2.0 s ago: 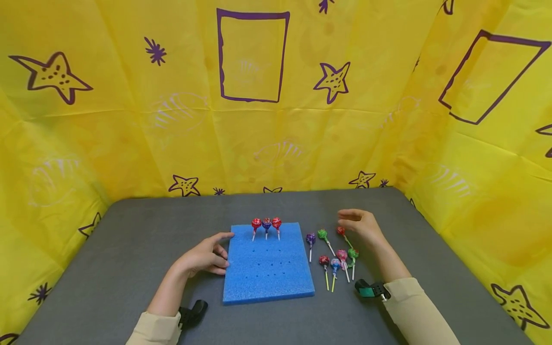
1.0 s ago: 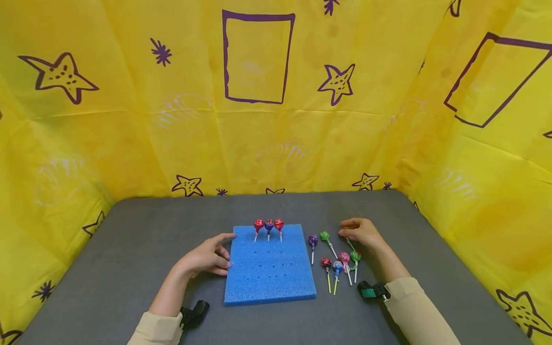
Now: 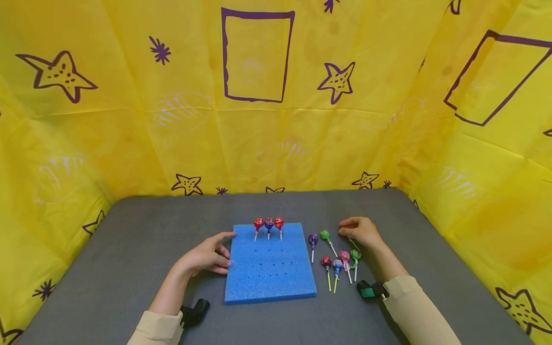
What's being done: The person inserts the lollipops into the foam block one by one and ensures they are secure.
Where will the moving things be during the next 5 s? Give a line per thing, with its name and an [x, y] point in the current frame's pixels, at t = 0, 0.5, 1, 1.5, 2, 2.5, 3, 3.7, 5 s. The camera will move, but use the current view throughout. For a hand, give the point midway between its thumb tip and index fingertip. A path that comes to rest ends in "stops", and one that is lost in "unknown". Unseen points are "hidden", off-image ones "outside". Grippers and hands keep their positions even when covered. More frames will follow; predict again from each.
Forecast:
red lollipop with green stick: [348, 236] [347, 230] [343, 219] [337, 215] [322, 218] [303, 224] [287, 227] [264, 235] [259, 238]
right hand: [338, 230] [338, 225] [339, 216] [332, 212] [318, 216] [299, 222] [283, 226] [260, 234] [254, 238]

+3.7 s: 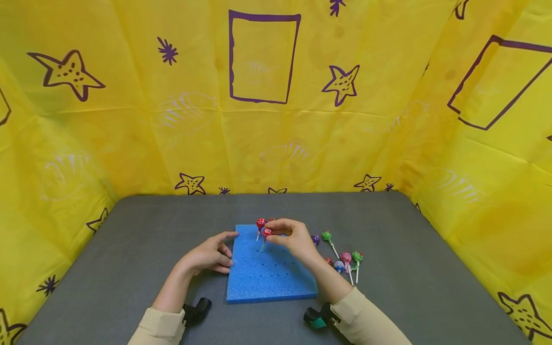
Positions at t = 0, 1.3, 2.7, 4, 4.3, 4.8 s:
right hand: [263, 234] [257, 238] [286, 226] [322, 227] [322, 230] [322, 234]

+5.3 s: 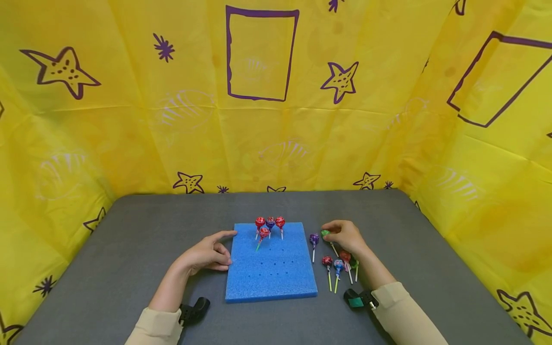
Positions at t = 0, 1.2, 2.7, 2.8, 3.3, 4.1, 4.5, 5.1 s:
green lollipop with white stick: [327, 236] [328, 228] [296, 223] [293, 224] [285, 226] [277, 232] [275, 234] [273, 235]
right hand: [321, 235] [322, 226] [291, 220] [288, 222] [281, 224] [273, 230] [271, 232] [269, 233]

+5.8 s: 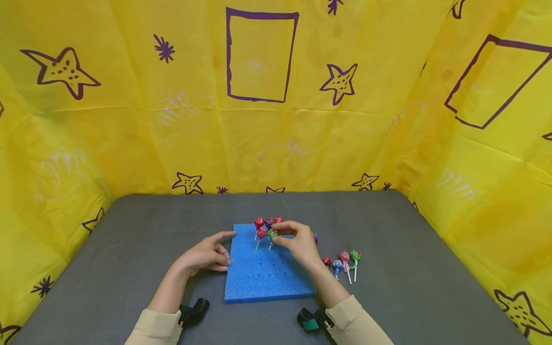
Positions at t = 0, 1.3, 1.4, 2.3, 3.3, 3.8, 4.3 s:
purple lollipop with white stick: [316, 240] [316, 240] [316, 240] [312, 241] [313, 240] [315, 233] [318, 226]
right hand: [269, 234] [308, 219] [309, 220] [312, 235] [309, 241] [312, 233] [315, 225]

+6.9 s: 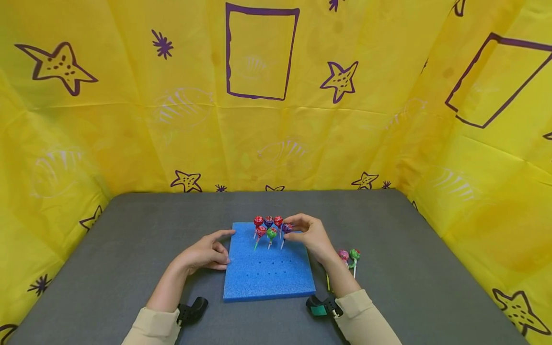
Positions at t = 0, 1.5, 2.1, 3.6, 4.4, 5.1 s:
right hand: [281, 230] [275, 236] [275, 237] [286, 231] [320, 223] [342, 235]

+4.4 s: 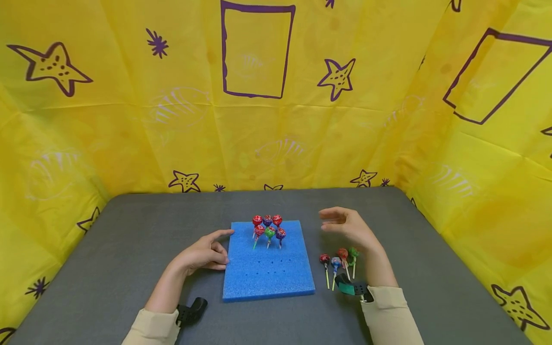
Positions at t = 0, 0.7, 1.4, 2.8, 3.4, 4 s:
green lollipop with white stick: [354, 255] [354, 255] [354, 255] [355, 251] [355, 239] [349, 228]
right hand: [319, 222] [341, 234] [351, 248] [350, 250] [352, 238] [345, 225]

